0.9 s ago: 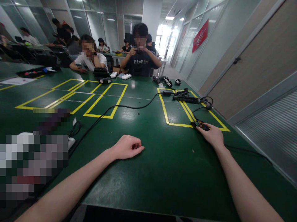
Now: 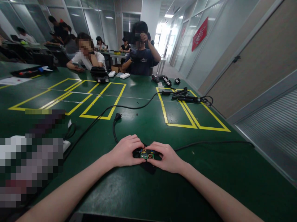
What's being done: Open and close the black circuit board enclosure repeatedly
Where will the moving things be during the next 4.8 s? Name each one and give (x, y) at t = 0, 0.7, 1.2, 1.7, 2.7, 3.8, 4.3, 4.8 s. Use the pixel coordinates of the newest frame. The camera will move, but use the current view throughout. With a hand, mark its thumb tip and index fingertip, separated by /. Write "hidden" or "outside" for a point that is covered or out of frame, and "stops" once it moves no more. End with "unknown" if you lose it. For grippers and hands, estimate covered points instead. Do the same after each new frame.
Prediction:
black enclosure base: (149, 168) (149, 168) (149, 168) (149, 168) (144, 157) stops
circuit board with power cord: (147, 154) (146, 152) (145, 150) (146, 148) (144, 152) stops
left hand: (145, 161)/(143, 152) (146, 160)/(146, 148) (143, 151)/(141, 145) (140, 146)/(140, 144) (142, 162)/(140, 150) (135, 150)/(135, 151) (137, 149)/(135, 153) (138, 141)/(136, 144)
right hand: (148, 160)/(144, 152) (147, 155)/(145, 148) (148, 154)/(147, 148) (148, 152)/(146, 144) (150, 153)/(153, 155) (154, 152)/(152, 153) (153, 157)/(154, 156) (154, 142)/(152, 136)

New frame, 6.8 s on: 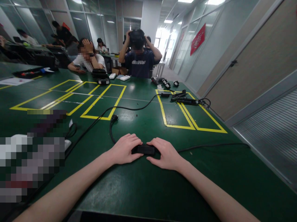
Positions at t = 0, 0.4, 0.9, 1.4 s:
left hand: (141, 154)/(140, 149) (144, 155)/(144, 149) (147, 159)/(147, 148) (148, 158)/(141, 152)

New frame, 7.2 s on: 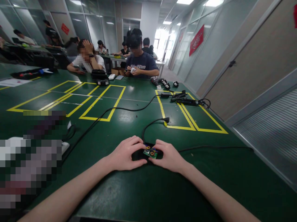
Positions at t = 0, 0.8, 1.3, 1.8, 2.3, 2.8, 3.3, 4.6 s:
circuit board with power cord: (150, 152) (147, 157) (146, 158) (146, 152) (145, 154) (143, 150) (144, 149) (146, 154)
left hand: (146, 161)/(146, 153) (144, 167)/(148, 152) (138, 172)/(145, 153) (142, 165)/(143, 151) (143, 160)/(145, 150) (136, 149)/(135, 149) (137, 148)/(135, 149) (136, 153)/(134, 156)
right hand: (151, 158)/(154, 155) (147, 164)/(145, 153) (145, 165)/(145, 156) (152, 156)/(148, 148) (149, 160)/(147, 154) (150, 156)/(143, 145) (153, 146)/(153, 145) (154, 152)/(155, 155)

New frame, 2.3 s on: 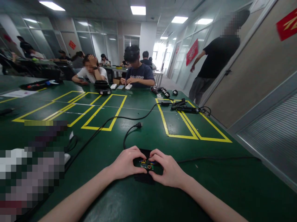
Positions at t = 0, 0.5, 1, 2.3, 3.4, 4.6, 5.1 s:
black enclosure lid: (145, 152) (145, 152) (145, 152) (145, 152) (145, 152) (149, 155) (149, 165)
black enclosure base: (144, 178) (144, 178) (144, 178) (144, 178) (144, 178) (144, 178) (150, 172)
left hand: (146, 172)/(147, 160) (138, 160)/(137, 160) (139, 158)/(137, 159) (139, 164)/(136, 168) (140, 162)/(139, 163) (140, 157)/(140, 156) (135, 168)/(140, 162)
right hand: (152, 172)/(150, 165) (153, 167)/(146, 156) (156, 156)/(155, 155) (156, 163)/(157, 166) (156, 159)/(155, 152) (154, 159)/(153, 154) (159, 168)/(155, 166)

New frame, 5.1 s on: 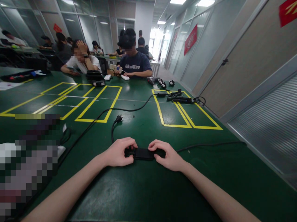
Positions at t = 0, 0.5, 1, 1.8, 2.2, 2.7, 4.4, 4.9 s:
black enclosure lid: (144, 153) (146, 152) (145, 152) (146, 151) (144, 151) (144, 152) (205, 124) hidden
black enclosure base: (144, 158) (146, 156) (145, 155) (146, 156) (144, 155) (144, 155) (205, 127) hidden
left hand: (131, 157)/(136, 151) (139, 158)/(145, 150) (144, 157)/(144, 151) (147, 160)/(140, 152) (146, 157)/(143, 151) (146, 156)/(144, 150) (143, 159)/(147, 156) (143, 159)/(146, 155)
right hand: (154, 155)/(151, 154) (149, 157)/(149, 153) (146, 157)/(144, 150) (147, 158)/(145, 150) (149, 157)/(145, 153) (148, 157)/(142, 149) (200, 125)/(205, 120) unknown

